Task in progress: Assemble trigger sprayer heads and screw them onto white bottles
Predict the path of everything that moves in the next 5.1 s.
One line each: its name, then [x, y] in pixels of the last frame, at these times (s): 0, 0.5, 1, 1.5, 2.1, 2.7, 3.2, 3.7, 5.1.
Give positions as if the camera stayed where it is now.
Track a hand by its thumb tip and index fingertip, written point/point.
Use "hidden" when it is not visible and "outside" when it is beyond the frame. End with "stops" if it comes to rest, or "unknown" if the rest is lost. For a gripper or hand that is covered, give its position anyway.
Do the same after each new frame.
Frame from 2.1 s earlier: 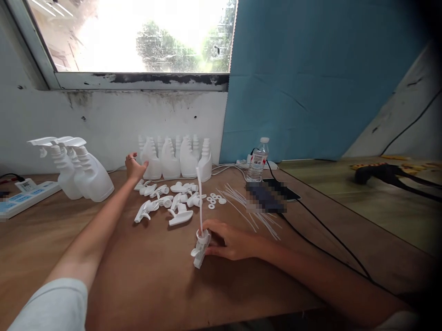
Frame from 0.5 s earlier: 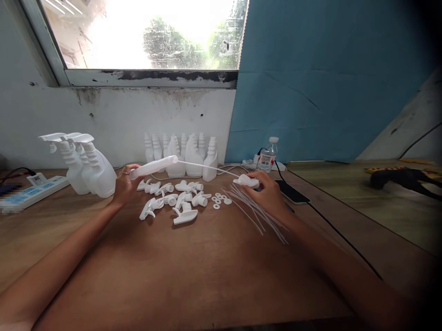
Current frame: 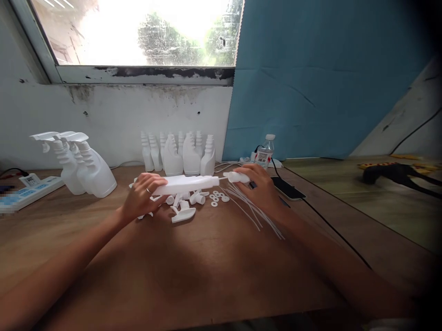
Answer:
white plastic bottle: [178, 184] [197, 203] [205, 219] [205, 228] [195, 226] stops
white trigger sprayer head with tube: [236, 177] [215, 160] [205, 168] [206, 167] [198, 170] [201, 173] stops
left hand: [167, 194]/[166, 186] [191, 227]/[188, 222] [220, 264]/[199, 216] [194, 184]/[168, 161] [189, 160]/[196, 157] [194, 171]/[194, 168] [195, 171]/[198, 170] [195, 170]/[199, 167] [195, 173]/[201, 168]
right hand: [237, 180]/[234, 173] [220, 169]/[206, 172] [219, 186]/[200, 182] [210, 186]/[222, 141] [204, 193]/[189, 185] [203, 191]/[193, 180] [204, 188]/[192, 180] [202, 189]/[195, 180] [203, 188]/[196, 182]

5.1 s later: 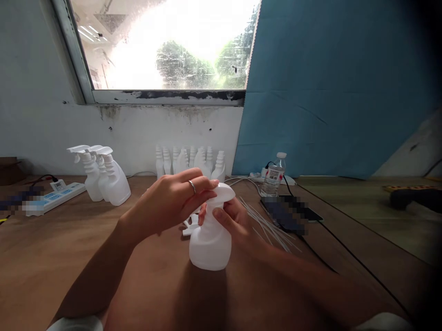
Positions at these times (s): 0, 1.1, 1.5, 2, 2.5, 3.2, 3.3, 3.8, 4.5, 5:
white plastic bottle: [210, 244] [216, 251] [211, 258] [134, 187] [123, 187] [128, 188] stops
white trigger sprayer head with tube: [219, 193] [219, 196] [214, 212] [120, 146] [114, 153] [118, 154] stops
white trigger sprayer head: [196, 232] [196, 232] [196, 232] [196, 232] [196, 232] [196, 232] [196, 232] [199, 232] [211, 250] [213, 251]
left hand: [213, 195]/[218, 189] [129, 200]/[140, 186] [191, 212]/[202, 197] [111, 149]/[110, 143] [115, 154]/[109, 149] [181, 196]/[180, 189] [192, 218]/[191, 206] [194, 233]/[195, 228] [201, 252]/[205, 241] [202, 253]/[211, 247]
right hand: [218, 207]/[211, 200] [206, 227]/[199, 219] [205, 256]/[185, 237] [252, 184]/[245, 177] [284, 171]/[277, 179] [239, 209]/[237, 210] [239, 214]/[235, 212] [236, 215]/[232, 216] [221, 247]/[211, 246] [220, 247]/[215, 250]

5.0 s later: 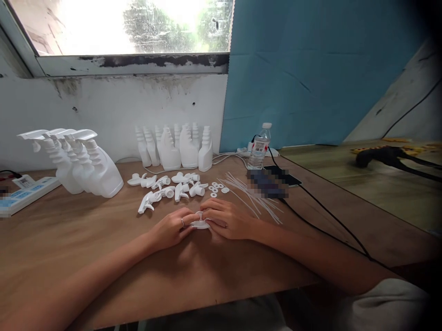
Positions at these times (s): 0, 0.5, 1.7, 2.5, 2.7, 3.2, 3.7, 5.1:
white trigger sprayer head: [200, 222] [199, 223] [199, 221] [199, 221] [198, 221] [198, 222] [197, 222] [213, 209]
thin white dip tube: hidden hidden hidden [218, 179] [233, 165] [227, 176] [215, 171] [189, 178]
left hand: [193, 227]/[202, 220] [193, 226]/[201, 221] [193, 229]/[198, 214] [194, 229]/[201, 210] [194, 229]/[202, 209] [194, 229]/[201, 212] [194, 229]/[202, 209] [188, 169]/[188, 168]
right hand: [210, 219]/[205, 222] [210, 219]/[204, 224] [250, 185]/[254, 188] [220, 193]/[220, 193] [216, 194]/[216, 194] [209, 203]/[209, 205] [202, 210]/[205, 215] [222, 204]/[213, 202]

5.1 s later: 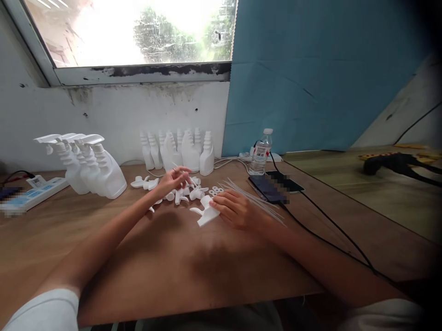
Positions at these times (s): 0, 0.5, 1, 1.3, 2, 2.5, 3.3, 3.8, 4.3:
white trigger sprayer head: [208, 212] [227, 187] [240, 182] [242, 168] [203, 147] [199, 152] [198, 156] [196, 157] [195, 158]
white plastic bottle: [172, 154] [173, 156] [158, 157] [160, 159] [205, 203] [201, 202] [197, 206] [194, 209] [193, 210]
thin white dip tube: [189, 181] [212, 169] [200, 161] [205, 165] hidden hidden hidden hidden hidden
left hand: [188, 172]/[189, 172] [173, 148]/[164, 139] [171, 157]/[172, 151] [178, 166]/[178, 161] [220, 186]/[192, 158] [189, 153]/[189, 139] [184, 155]/[187, 150] [182, 157]/[186, 153] [169, 168]/[185, 149]
right hand: [219, 208]/[210, 206] [235, 194]/[234, 183] [238, 192]/[247, 178] [239, 183]/[245, 175] [206, 159]/[212, 153] [201, 164]/[200, 159] [194, 171]/[191, 172] [193, 173]/[189, 174] [199, 170]/[189, 173]

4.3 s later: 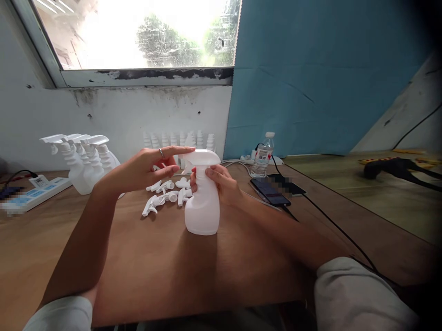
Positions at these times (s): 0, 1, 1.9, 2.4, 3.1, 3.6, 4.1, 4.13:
white plastic bottle: [110, 165] [110, 165] [110, 165] [110, 165] [110, 165] [110, 165] [97, 170] [97, 170]
white trigger sprayer head with tube: [98, 140] [98, 140] [98, 140] [98, 140] [98, 140] [98, 140] [81, 140] [80, 140]
white trigger sprayer head: [202, 159] [204, 161] [202, 164] [189, 152] [109, 141] [99, 141] [92, 141] [92, 141]
white plastic bottle: [202, 210] [204, 213] [204, 216] [179, 189] [122, 178] [117, 177] [112, 177] [112, 177]
left hand: [177, 169]/[192, 150] [177, 178]/[192, 152] [163, 203]/[174, 184] [166, 202]/[167, 183] [123, 188]/[110, 178] [120, 187]/[104, 176] [113, 186]/[99, 176] [113, 186]/[99, 176]
right hand: [206, 171]/[196, 174] [194, 186]/[189, 180] [193, 190]/[188, 188] [203, 178]/[193, 157] [229, 191]/[232, 186] [221, 205]/[222, 197] stops

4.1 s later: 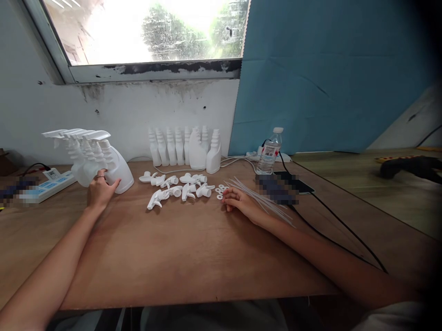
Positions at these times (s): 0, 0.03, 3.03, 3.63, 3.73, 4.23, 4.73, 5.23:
white trigger sprayer head: [204, 191] [204, 191] [204, 191] [213, 209] [209, 212] [202, 224] stops
small white gasket ring: hidden hidden [219, 203] [223, 195] [223, 194] [202, 218] hidden hidden
left hand: [120, 180]/[106, 170] [119, 180]/[106, 170] [199, 182]/[198, 171] [211, 213]/[213, 206] [206, 217]/[208, 212] [200, 227]/[202, 220] [197, 228]/[200, 214] [200, 228]/[205, 224]
right hand: [223, 200]/[224, 195] [223, 200]/[224, 195] [221, 207]/[218, 207] [226, 196]/[222, 198] [226, 195]/[219, 192] [211, 225]/[202, 227] stops

